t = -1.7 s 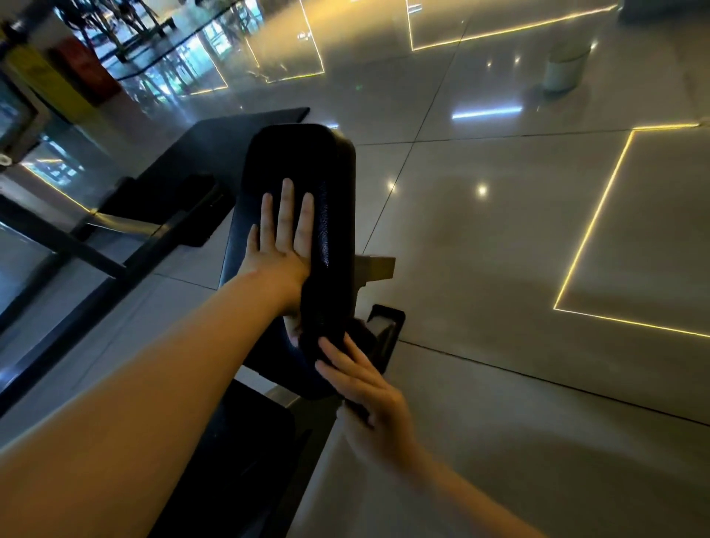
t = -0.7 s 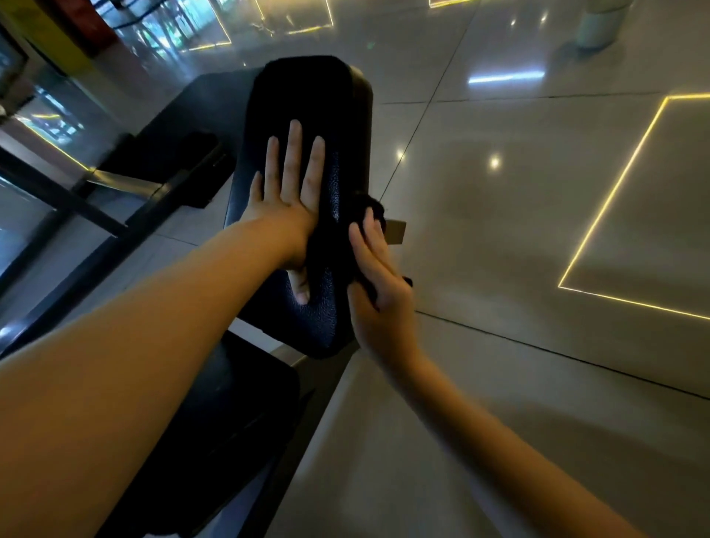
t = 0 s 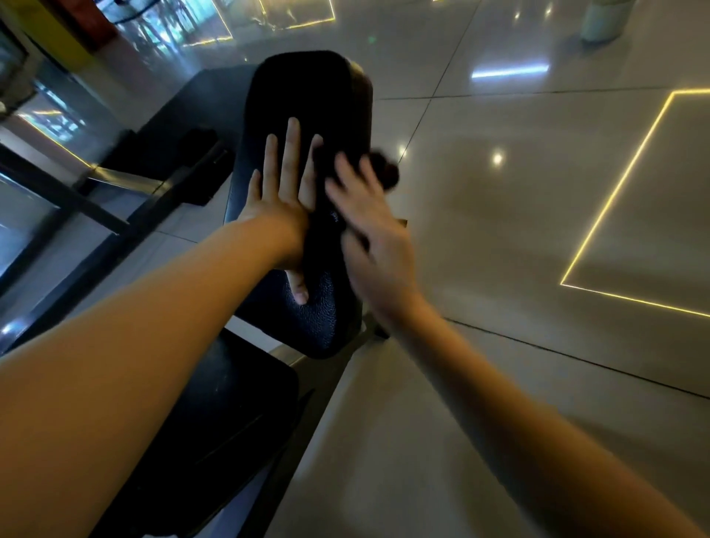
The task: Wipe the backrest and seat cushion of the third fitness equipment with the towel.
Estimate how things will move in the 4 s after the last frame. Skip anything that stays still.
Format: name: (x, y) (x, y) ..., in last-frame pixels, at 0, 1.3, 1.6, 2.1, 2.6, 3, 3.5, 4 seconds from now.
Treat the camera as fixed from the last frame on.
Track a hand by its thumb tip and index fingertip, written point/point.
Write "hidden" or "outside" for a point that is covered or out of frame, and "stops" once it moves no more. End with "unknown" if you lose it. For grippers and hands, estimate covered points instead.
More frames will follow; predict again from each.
dark brown towel: (348, 197) (347, 431) (312, 333) (132, 267) outside hidden hidden hidden
left hand: (315, 298)/(309, 130) (277, 319)/(261, 242) (275, 295)/(273, 256) (30, 210)/(20, 202) outside unknown
right hand: (347, 229)/(335, 191) (353, 416)/(330, 363) (328, 299)/(303, 246) (76, 218)/(90, 191) unknown

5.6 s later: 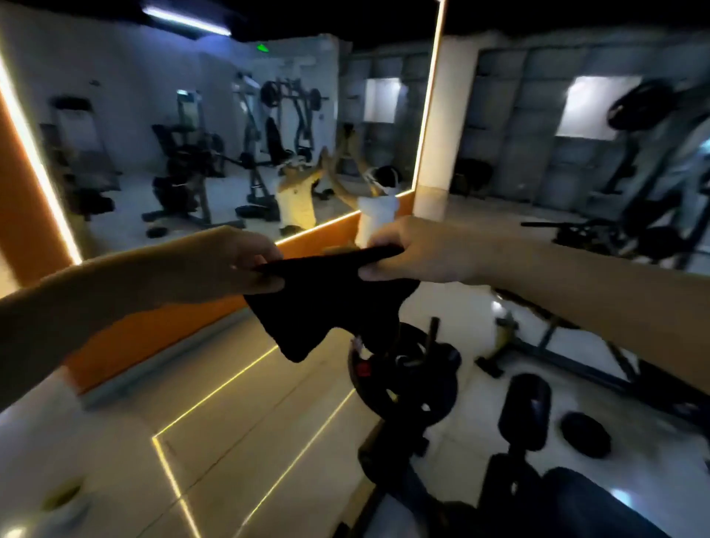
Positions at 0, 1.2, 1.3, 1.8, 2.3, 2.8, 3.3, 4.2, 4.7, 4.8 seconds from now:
dark brown towel: (331, 297) outside outside outside outside hidden outside outside outside outside
left hand: (300, 267)/(292, 267) outside outside outside outside unknown
right hand: (357, 273)/(366, 279) outside outside outside outside unknown

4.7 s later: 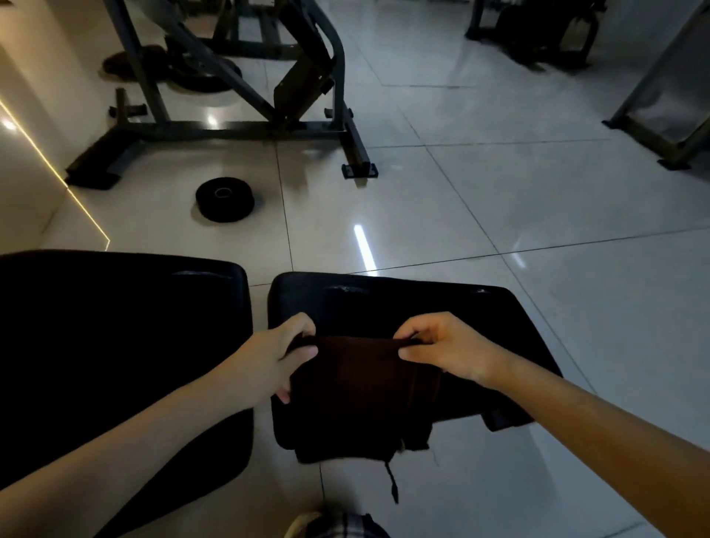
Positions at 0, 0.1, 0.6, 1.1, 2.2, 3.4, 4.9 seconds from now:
dark brown towel: (361, 394) (351, 379) (324, 373) (367, 376) (377, 396) (334, 410) (324, 391)
left hand: (315, 343)/(311, 345) (311, 344)/(307, 343) (296, 370)/(302, 318) (287, 393)/(295, 314) (287, 402)/(296, 313) (283, 405)/(296, 315) (285, 426)/(273, 316)
right hand: (400, 352)/(392, 350) (387, 353)/(380, 350) (317, 362)/(335, 318) (351, 387)/(347, 347) (353, 407)/(352, 368) (299, 431)/(298, 387) (302, 414)/(284, 373)

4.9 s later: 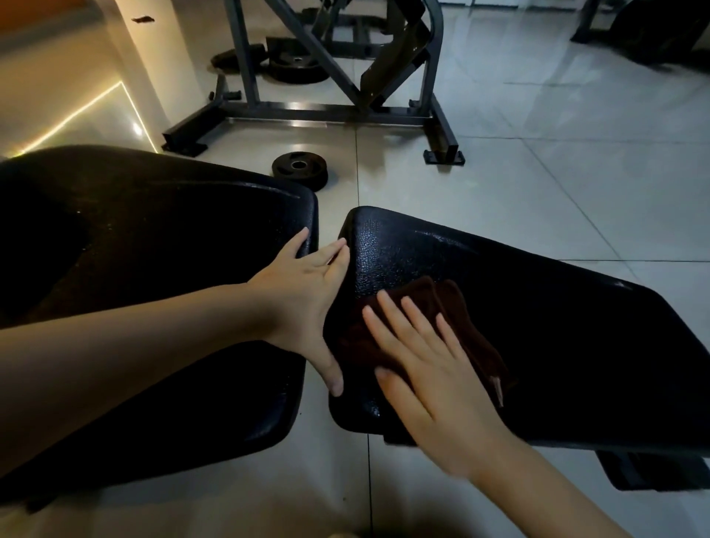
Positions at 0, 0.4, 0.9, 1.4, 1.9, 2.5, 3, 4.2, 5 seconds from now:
dark brown towel: (419, 338) (412, 291) (411, 304) (421, 335) (389, 240) (410, 276) (416, 291) (446, 293) (465, 310)
left hand: (349, 388)/(348, 240) (351, 391)/(343, 236) (348, 401)/(342, 257) (350, 403)/(340, 262) (351, 395)/(337, 261) (353, 400)/(340, 261) (354, 398)/(341, 263) (348, 385)/(366, 237) unknown
right hand: (381, 367)/(359, 303) (366, 285)/(365, 240) (362, 293)/(361, 246) (375, 345)/(369, 283) (348, 225)/(349, 196) (365, 268)/(360, 228) (374, 290)/(367, 246) (403, 288)/(398, 247) (420, 308)/(414, 263)

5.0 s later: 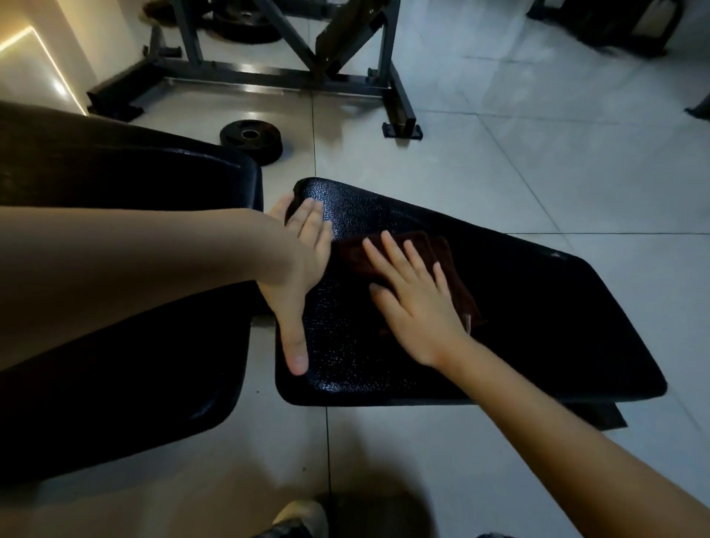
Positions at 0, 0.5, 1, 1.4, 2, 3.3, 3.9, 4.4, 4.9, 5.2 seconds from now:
dark brown towel: (413, 282) (411, 229) (426, 251) (423, 247) (431, 247) (453, 304) (450, 255) (487, 327) (500, 352) (509, 324)
right hand: (369, 281)/(364, 236) (376, 225)/(375, 194) (392, 239)/(390, 207) (388, 242)/(388, 210) (394, 237)/(396, 206) (412, 298)/(413, 257) (413, 242)/(414, 216) (449, 317)/(447, 276) (457, 344)/(459, 299) (473, 306)/(470, 270)

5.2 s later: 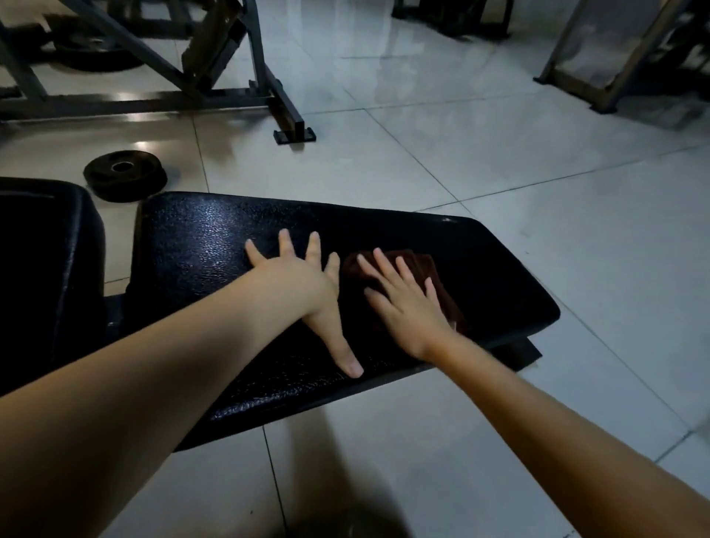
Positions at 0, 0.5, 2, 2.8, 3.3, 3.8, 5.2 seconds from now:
dark brown towel: (405, 295) (421, 337) (357, 226) (393, 234) (443, 279) (453, 322) (455, 276)
left hand: (351, 376)/(336, 251) (360, 378)/(338, 252) (316, 289)/(298, 209) unknown
right hand: (368, 286)/(358, 252) (392, 336)/(382, 294) (324, 222)/(322, 198) (361, 233)/(358, 212) (412, 269)/(405, 242) (427, 322)/(420, 286) (430, 271)/(423, 244)

